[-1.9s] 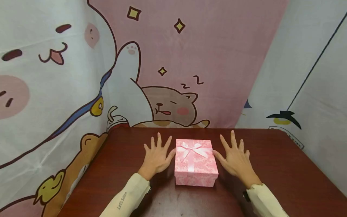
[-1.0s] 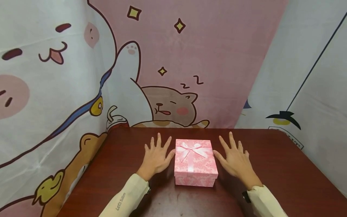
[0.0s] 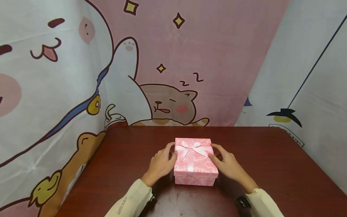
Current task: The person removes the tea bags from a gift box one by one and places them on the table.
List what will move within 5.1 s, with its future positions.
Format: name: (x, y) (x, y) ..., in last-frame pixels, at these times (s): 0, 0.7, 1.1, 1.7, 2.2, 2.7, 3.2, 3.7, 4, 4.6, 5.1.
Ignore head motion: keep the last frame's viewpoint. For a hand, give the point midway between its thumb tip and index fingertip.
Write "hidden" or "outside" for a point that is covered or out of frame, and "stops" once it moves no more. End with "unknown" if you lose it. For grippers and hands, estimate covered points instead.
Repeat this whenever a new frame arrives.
pink gift box lid with bow: (195, 156) (195, 155) (194, 151) (170, 144) (146, 149) (138, 156) (138, 161) (140, 165) stops
left hand: (180, 148) (180, 147) (179, 143) (156, 135) (133, 141) (124, 148) (126, 153) (129, 157) (130, 160) (129, 158) (152, 153)
right hand: (213, 150) (213, 150) (213, 145) (191, 137) (168, 143) (157, 150) (156, 155) (157, 159) (157, 161) (153, 163) (172, 148)

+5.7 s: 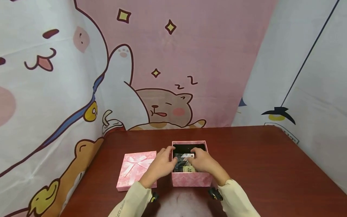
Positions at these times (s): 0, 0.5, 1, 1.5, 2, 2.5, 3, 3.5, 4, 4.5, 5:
yellow-label tea bag: (187, 166) (185, 166) (184, 166) (183, 166) (183, 165) (191, 155) (201, 150) (216, 148) (224, 153) (220, 160) (219, 162)
right hand: (193, 155) (195, 163) (192, 165) (193, 161) (191, 165) (199, 150) (211, 145) (226, 142) (235, 148) (230, 156) (228, 158)

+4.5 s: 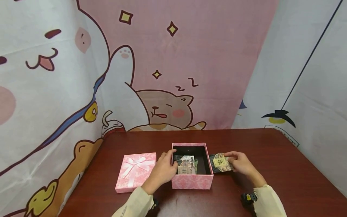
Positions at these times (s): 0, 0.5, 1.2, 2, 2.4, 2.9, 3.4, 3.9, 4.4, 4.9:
peach-label tea bag: (185, 168) (185, 168) (185, 168) (185, 168) (185, 168) (183, 168) (184, 165) (183, 167) (186, 165) (198, 157)
right hand: (230, 158) (228, 160) (229, 158) (203, 149) (193, 157) (193, 161) (192, 159) (189, 162) (193, 159) (209, 148)

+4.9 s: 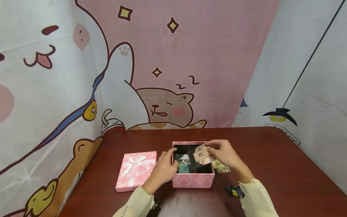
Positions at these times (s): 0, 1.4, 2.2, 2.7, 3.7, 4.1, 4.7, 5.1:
peach-label tea bag: (200, 156) (242, 164) (240, 164) stops
right hand: (210, 147) (252, 156) (251, 156) (244, 151) (197, 152) (192, 158) (191, 158) (189, 166)

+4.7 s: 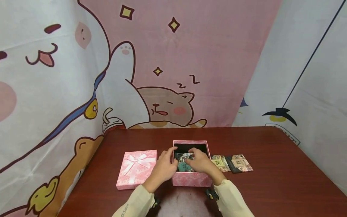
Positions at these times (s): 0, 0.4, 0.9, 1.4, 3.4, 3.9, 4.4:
teal-label tea bag: (184, 165) (183, 165) (186, 162) (205, 151) (263, 163) stops
right hand: (191, 157) (189, 165) (192, 159) (213, 146) (275, 158) (276, 158) (272, 156)

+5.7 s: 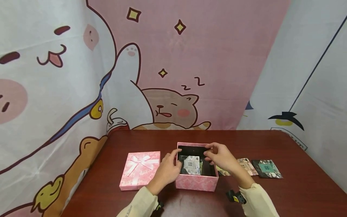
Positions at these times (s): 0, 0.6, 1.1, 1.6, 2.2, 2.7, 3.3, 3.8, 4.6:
white-label tea bag: (191, 165) (191, 165) (189, 166) (188, 166) (186, 161) (187, 159) (208, 152) (226, 158) (233, 179)
right hand: (209, 152) (199, 154) (195, 159) (193, 159) (190, 160) (195, 157) (218, 149) (237, 155) (245, 176)

